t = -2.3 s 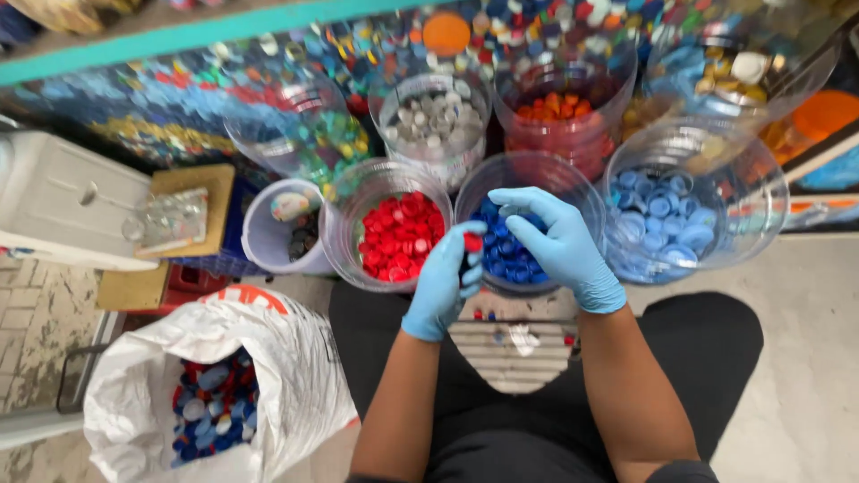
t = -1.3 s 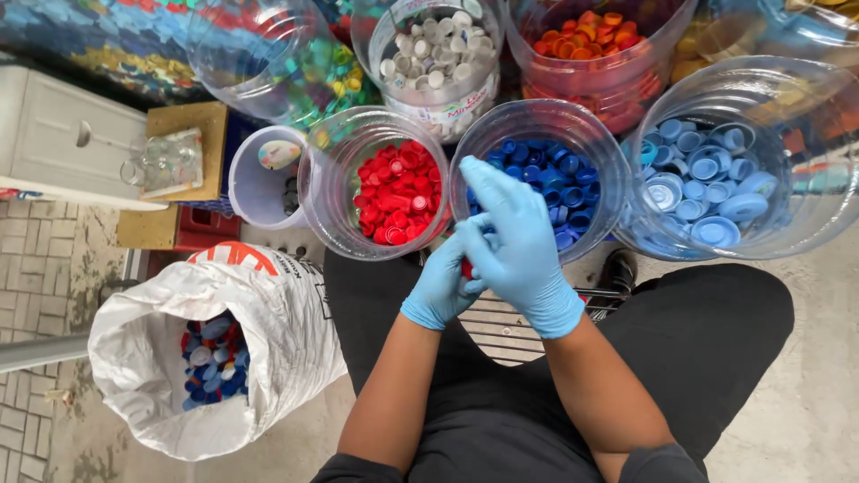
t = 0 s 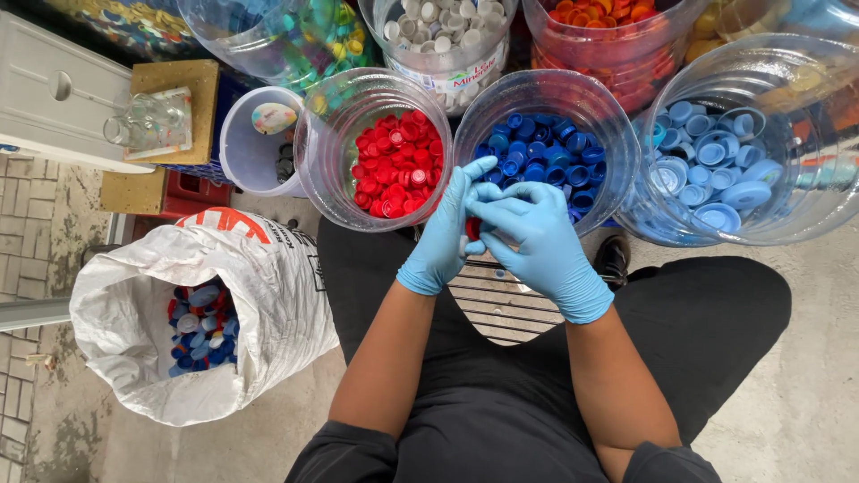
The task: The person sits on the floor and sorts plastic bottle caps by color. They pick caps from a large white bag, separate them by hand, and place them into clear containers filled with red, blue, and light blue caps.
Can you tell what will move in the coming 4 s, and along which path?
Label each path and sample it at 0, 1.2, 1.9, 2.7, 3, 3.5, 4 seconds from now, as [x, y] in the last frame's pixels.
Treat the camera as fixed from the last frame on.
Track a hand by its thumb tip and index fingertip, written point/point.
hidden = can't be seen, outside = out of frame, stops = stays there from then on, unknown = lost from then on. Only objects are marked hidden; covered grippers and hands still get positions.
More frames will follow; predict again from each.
left hand: [457, 166]/[492, 160] [402, 69]/[399, 32] [213, 262]/[220, 270] [289, 294]/[286, 288] [277, 299]/[279, 295] [267, 303]/[273, 297] [267, 297]/[273, 295]
right hand: [480, 232]/[471, 204] [493, 293]/[477, 279] [497, 288]/[493, 277] [504, 286]/[500, 283] [495, 287]/[492, 289] stops

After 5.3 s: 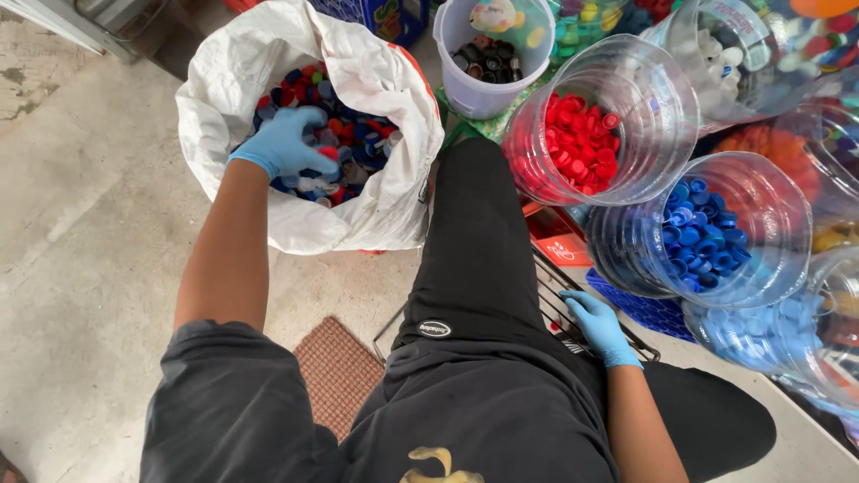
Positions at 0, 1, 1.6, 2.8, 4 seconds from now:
handful of blue and gold bottle caps: hidden hidden [324, 110] [306, 121] [300, 134]
left hand: [343, 171]/[325, 119] [362, 139]/[364, 122] [346, 129]/[336, 113] [307, 96]/[309, 101] [303, 99]/[313, 113]

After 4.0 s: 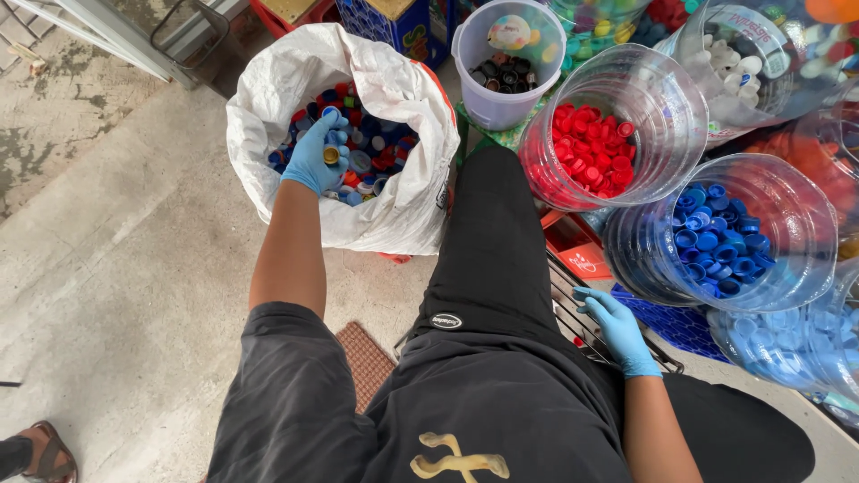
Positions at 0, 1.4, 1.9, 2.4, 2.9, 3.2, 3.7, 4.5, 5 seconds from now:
handful of blue and gold bottle caps: [331, 144] [703, 253] [711, 272] [704, 269] [693, 270] [673, 283] [701, 270] [710, 277] [702, 275]
left hand: [336, 112]/[344, 125] [722, 276]/[712, 274] [729, 282]/[703, 290] [707, 287]/[692, 286] [727, 267]/[693, 281] [712, 264]/[680, 291] [721, 247]/[729, 264] [739, 275]/[736, 279] [729, 263]/[728, 278]
right hand: [586, 299]/[577, 290] [713, 269]/[736, 253] [708, 282]/[732, 268] [711, 279]/[730, 290] [725, 277]/[767, 249] [748, 281]/[774, 263] outside [800, 298]/[830, 276] outside

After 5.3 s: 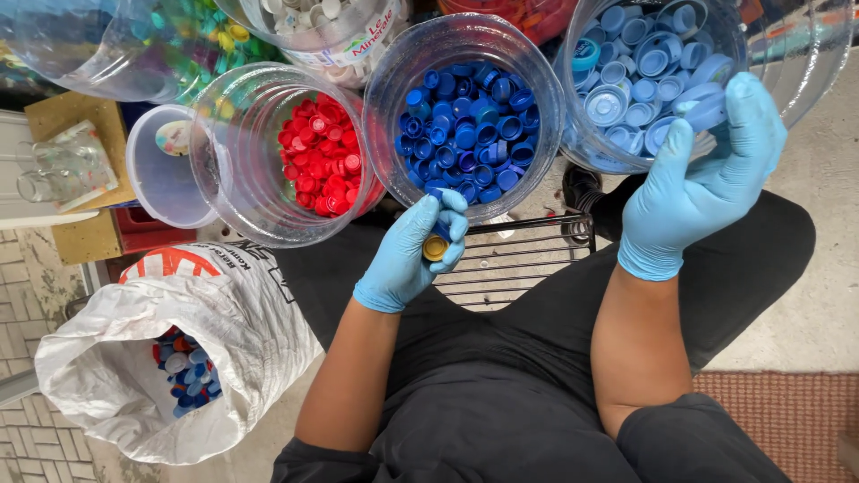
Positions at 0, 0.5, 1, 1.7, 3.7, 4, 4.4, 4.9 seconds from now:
handful of blue and gold bottle caps: [435, 233] [438, 234] [437, 227] [434, 209] hidden hidden hidden hidden
light blue bottle cap: hidden hidden hidden hidden [371, 213] [405, 216] [456, 221] [770, 59]
left hand: [434, 196]/[461, 206] [406, 186]/[457, 225] [451, 222]/[461, 173] [430, 176]/[437, 138] [338, 188]/[386, 175] [410, 193]/[408, 159] [466, 217]/[474, 184] [367, 261]/[365, 211]
right hand: [689, 117]/[744, 84] [666, 111]/[742, 55] [652, 121]/[710, 61] [422, 219]/[421, 182] unknown

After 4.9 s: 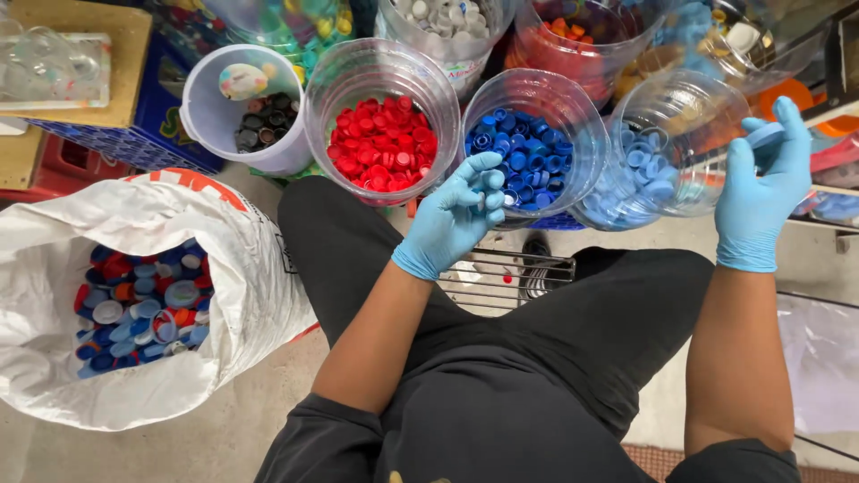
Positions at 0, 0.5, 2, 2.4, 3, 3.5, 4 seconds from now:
dark blue bottle cap: hidden hidden hidden hidden hidden [485, 213] [516, 173]
small white cap liner: hidden hidden hidden hidden hidden [485, 212] [516, 171]
left hand: [480, 202]/[495, 160] [524, 224]/[557, 184] [499, 249]/[506, 210] [482, 253]/[486, 198] [482, 282]/[497, 237] [492, 209]/[494, 192] [510, 163]/[527, 160]
right hand: [741, 139]/[777, 102] [550, 201]/[532, 184] [502, 246]/[496, 239] [492, 253]/[475, 224] [480, 271]/[478, 259] [503, 220]/[502, 210] [524, 185]/[529, 155]

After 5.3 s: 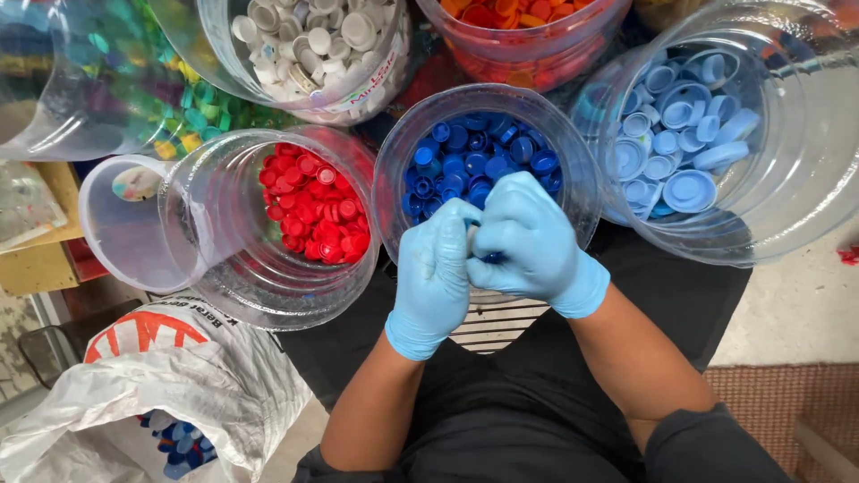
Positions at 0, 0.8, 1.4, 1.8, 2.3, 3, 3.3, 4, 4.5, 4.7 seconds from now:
dark blue bottle cap: [474, 233] hidden hidden hidden hidden [436, 242] [441, 254] [431, 286] hidden hidden
small white cap liner: hidden hidden hidden hidden hidden hidden hidden [463, 331] [595, 270] [573, 268]
left hand: [461, 208]/[487, 234] [460, 256]/[483, 275] [440, 297]/[463, 296] [438, 290]/[465, 310] [427, 256]/[446, 284] [430, 235]/[454, 249] [434, 234]/[458, 241] [405, 277]/[436, 267] [472, 277]/[446, 232] [495, 288]/[482, 257]
right hand: [456, 260]/[472, 243] [440, 308]/[467, 281] [437, 326]/[455, 322] [447, 320]/[463, 329] [450, 270]/[454, 279] [435, 255]/[449, 259] [433, 279]/[451, 283] [458, 330]/[458, 331] [600, 279]/[589, 264] [574, 279]/[565, 260]

